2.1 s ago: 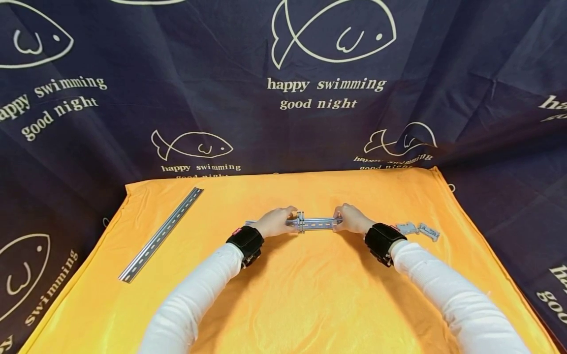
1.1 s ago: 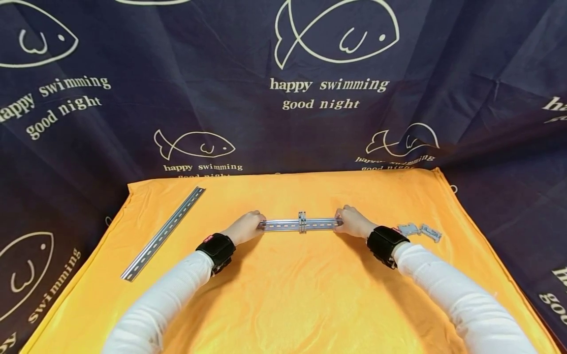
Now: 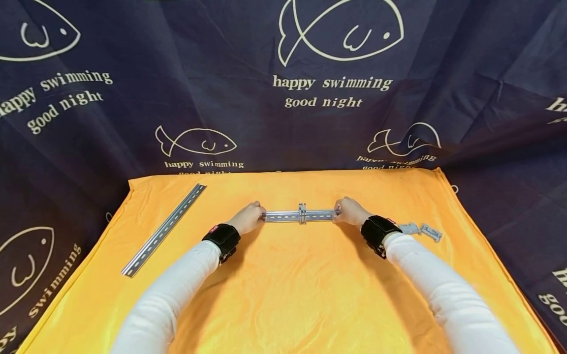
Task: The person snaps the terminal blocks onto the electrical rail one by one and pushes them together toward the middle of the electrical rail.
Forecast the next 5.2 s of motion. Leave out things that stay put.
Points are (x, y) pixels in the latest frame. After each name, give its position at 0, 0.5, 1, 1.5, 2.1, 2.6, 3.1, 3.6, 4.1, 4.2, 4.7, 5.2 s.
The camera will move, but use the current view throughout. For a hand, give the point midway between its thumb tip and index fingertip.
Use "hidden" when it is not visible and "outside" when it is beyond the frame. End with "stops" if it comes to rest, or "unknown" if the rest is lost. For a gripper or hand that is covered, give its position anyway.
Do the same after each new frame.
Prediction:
slotted metal rail with mounted terminal blocks: (300, 216) (300, 209) (300, 205) (300, 202) stops
left hand: (261, 221) (263, 213) (262, 208) (262, 206) (262, 203) (260, 203) (235, 203) (205, 209) (181, 213) (177, 215) (166, 225) (163, 234)
right hand: (333, 218) (329, 211) (330, 206) (328, 203) (329, 201) (330, 201) (335, 209) (340, 216) (347, 223) (349, 224) (359, 229) (361, 232)

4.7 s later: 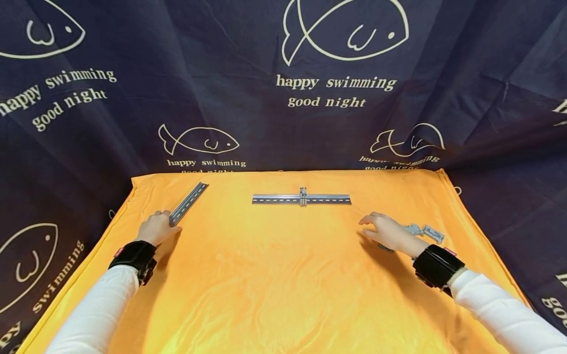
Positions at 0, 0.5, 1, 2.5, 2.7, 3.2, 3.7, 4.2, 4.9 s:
slotted metal rail: (169, 224) (168, 225) (169, 224) (240, 215) (251, 217) (277, 222) (288, 230) (290, 238) (289, 238)
left hand: (169, 223) (165, 232) (164, 232) (229, 225) (241, 226) (267, 231) (279, 238) (279, 245) (279, 244)

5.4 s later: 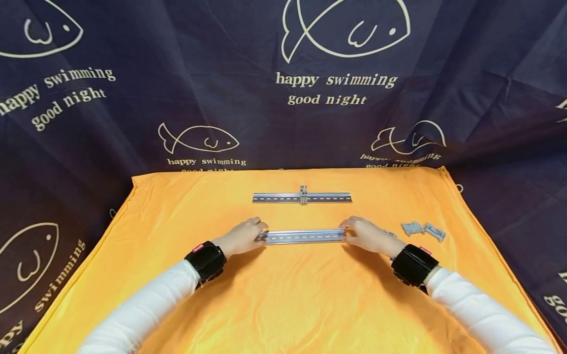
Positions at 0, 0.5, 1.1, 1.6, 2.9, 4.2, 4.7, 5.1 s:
slotted metal rail: (290, 237) (289, 237) (289, 237) (289, 237) (295, 235) (307, 230) stops
left hand: (263, 239) (244, 241) (236, 243) (239, 243) (250, 242) (263, 235) stops
right hand: (341, 235) (332, 237) (328, 239) (327, 239) (334, 239) (344, 232) (353, 226) (376, 219)

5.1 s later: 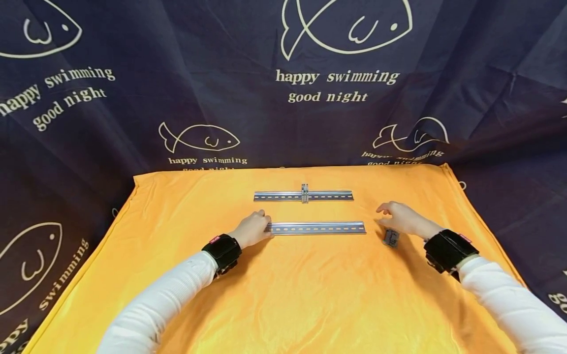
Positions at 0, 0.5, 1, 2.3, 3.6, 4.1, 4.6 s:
gray terminal block: (414, 226) (414, 226) (414, 226) (413, 225) (417, 230) (414, 227) (393, 221)
right hand: (377, 218) (399, 218) (409, 225) (412, 230) (416, 233) (413, 227) unknown

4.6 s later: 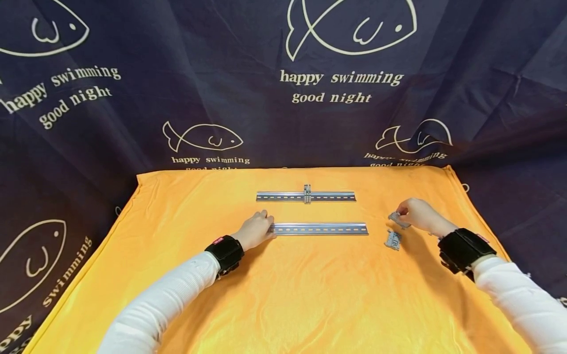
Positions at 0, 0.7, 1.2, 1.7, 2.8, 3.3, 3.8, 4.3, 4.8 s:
gray terminal block: (396, 222) (369, 213) (346, 216) (327, 220) (297, 226) (290, 227) (288, 228) (288, 228) hidden

